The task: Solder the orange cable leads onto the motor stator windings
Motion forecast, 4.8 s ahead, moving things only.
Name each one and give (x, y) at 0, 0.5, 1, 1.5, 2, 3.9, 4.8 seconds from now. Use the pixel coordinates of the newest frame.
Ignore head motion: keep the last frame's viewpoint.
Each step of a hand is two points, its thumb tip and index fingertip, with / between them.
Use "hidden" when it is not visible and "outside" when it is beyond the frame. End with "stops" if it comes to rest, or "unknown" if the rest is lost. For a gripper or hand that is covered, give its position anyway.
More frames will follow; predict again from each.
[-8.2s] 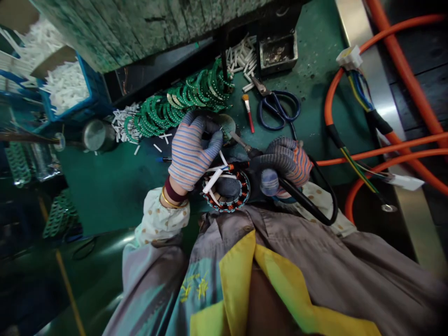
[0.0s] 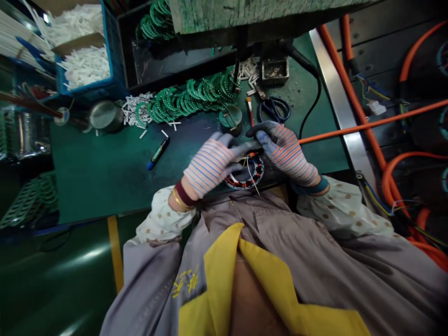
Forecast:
motor stator with orange cable: (244, 171) (242, 167) (242, 167) (242, 167) (231, 160) stops
left hand: (242, 165)/(247, 149) (209, 110)/(220, 116) (232, 113)/(220, 120) (240, 118)/(226, 124) (230, 143)/(229, 135) (216, 126)/(213, 132) (210, 137)/(210, 138)
right hand: (256, 132)/(247, 139) (230, 134)/(234, 142) (231, 128)/(234, 139) (230, 134)/(229, 144) (240, 151)/(242, 129) outside outside

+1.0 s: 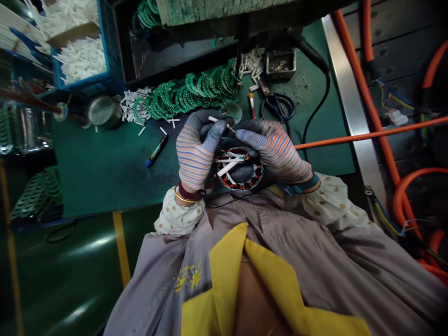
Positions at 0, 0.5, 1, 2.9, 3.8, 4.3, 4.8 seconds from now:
motor stator with orange cable: (239, 169) (239, 169) (230, 161) stops
black corded soldering iron: (305, 47) (305, 47) (305, 47) (305, 47) (305, 47) (305, 47) (292, 119)
left hand: (230, 113)/(219, 119) (238, 118)/(225, 123) (229, 143)/(229, 134) (215, 125)/(212, 131) (209, 136)/(209, 137) (228, 129)/(218, 134) (231, 125)/(227, 128)
right hand: (228, 130)/(232, 139) (227, 135)/(227, 144) (240, 150)/(243, 127) outside outside (284, 86)/(283, 109) (253, 115)/(248, 109)

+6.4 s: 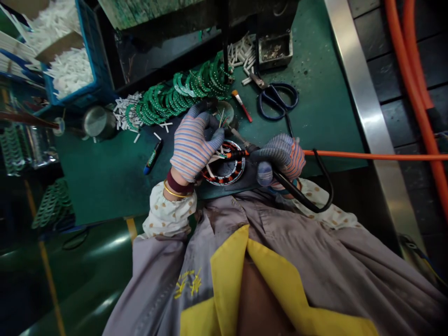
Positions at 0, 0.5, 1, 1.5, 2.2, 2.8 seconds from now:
black corded soldering iron: (260, 156) (252, 148) (257, 156) (257, 155) (265, 145) (251, 144)
left hand: (222, 132)/(214, 134) (222, 127)/(216, 131) (223, 128)/(212, 130) (218, 127)/(212, 130) (219, 128)/(213, 128) (218, 124)/(212, 125)
right hand: (243, 167)/(244, 162) (230, 134)/(228, 120) (247, 170)/(240, 161) (249, 169)/(240, 158) (261, 157)/(247, 148) (231, 135)/(228, 127)

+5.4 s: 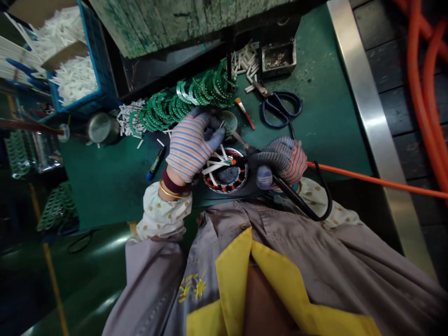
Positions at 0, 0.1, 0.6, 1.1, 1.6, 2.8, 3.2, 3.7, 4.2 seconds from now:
black corded soldering iron: (259, 157) (259, 156) (258, 156) (259, 153) (257, 154) (276, 69) stops
dark blue scissors: (276, 104) (276, 104) (276, 104) (276, 104) (276, 104) (273, 117) (253, 144) (271, 140) (266, 119)
black marker with blue cap: (156, 163) (156, 163) (156, 163) (156, 163) (156, 163) (156, 163) (156, 163) (156, 163) (186, 176)
left hand: (225, 130)/(215, 133) (222, 128)/(214, 132) (222, 131)/(209, 131) (220, 130)/(212, 128) (214, 129)/(210, 126) (217, 131)/(210, 137) (215, 132)/(210, 137) (177, 145)/(174, 138) (186, 175)/(186, 166)
right hand: (245, 168)/(244, 164) (252, 171)/(245, 164) (239, 165)/(244, 163) (254, 162)/(243, 157) (242, 165)/(240, 161) (271, 132)/(274, 118) (245, 149)/(239, 127) (253, 144)/(246, 128) (255, 175)/(234, 172)

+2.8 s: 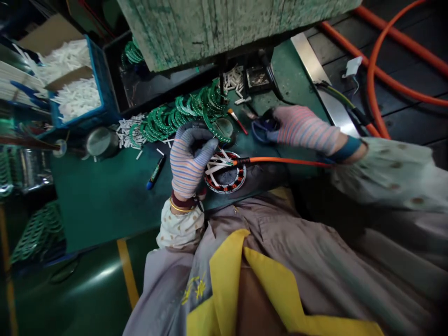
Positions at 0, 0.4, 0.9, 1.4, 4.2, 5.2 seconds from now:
dark blue scissors: (262, 124) (248, 147) (263, 142) (256, 125) stops
black marker with blue cap: (156, 172) (156, 172) (156, 172) (186, 182) (159, 166) (159, 166)
left hand: (216, 134)/(209, 141) (214, 137)/(210, 142) (178, 151)/(175, 146) (186, 182)/(186, 173) unknown
right hand: (262, 137)/(263, 126) (241, 151)/(233, 133) (248, 146)/(240, 134) (252, 173)/(233, 172) (297, 118)/(290, 117) (284, 88)/(281, 84)

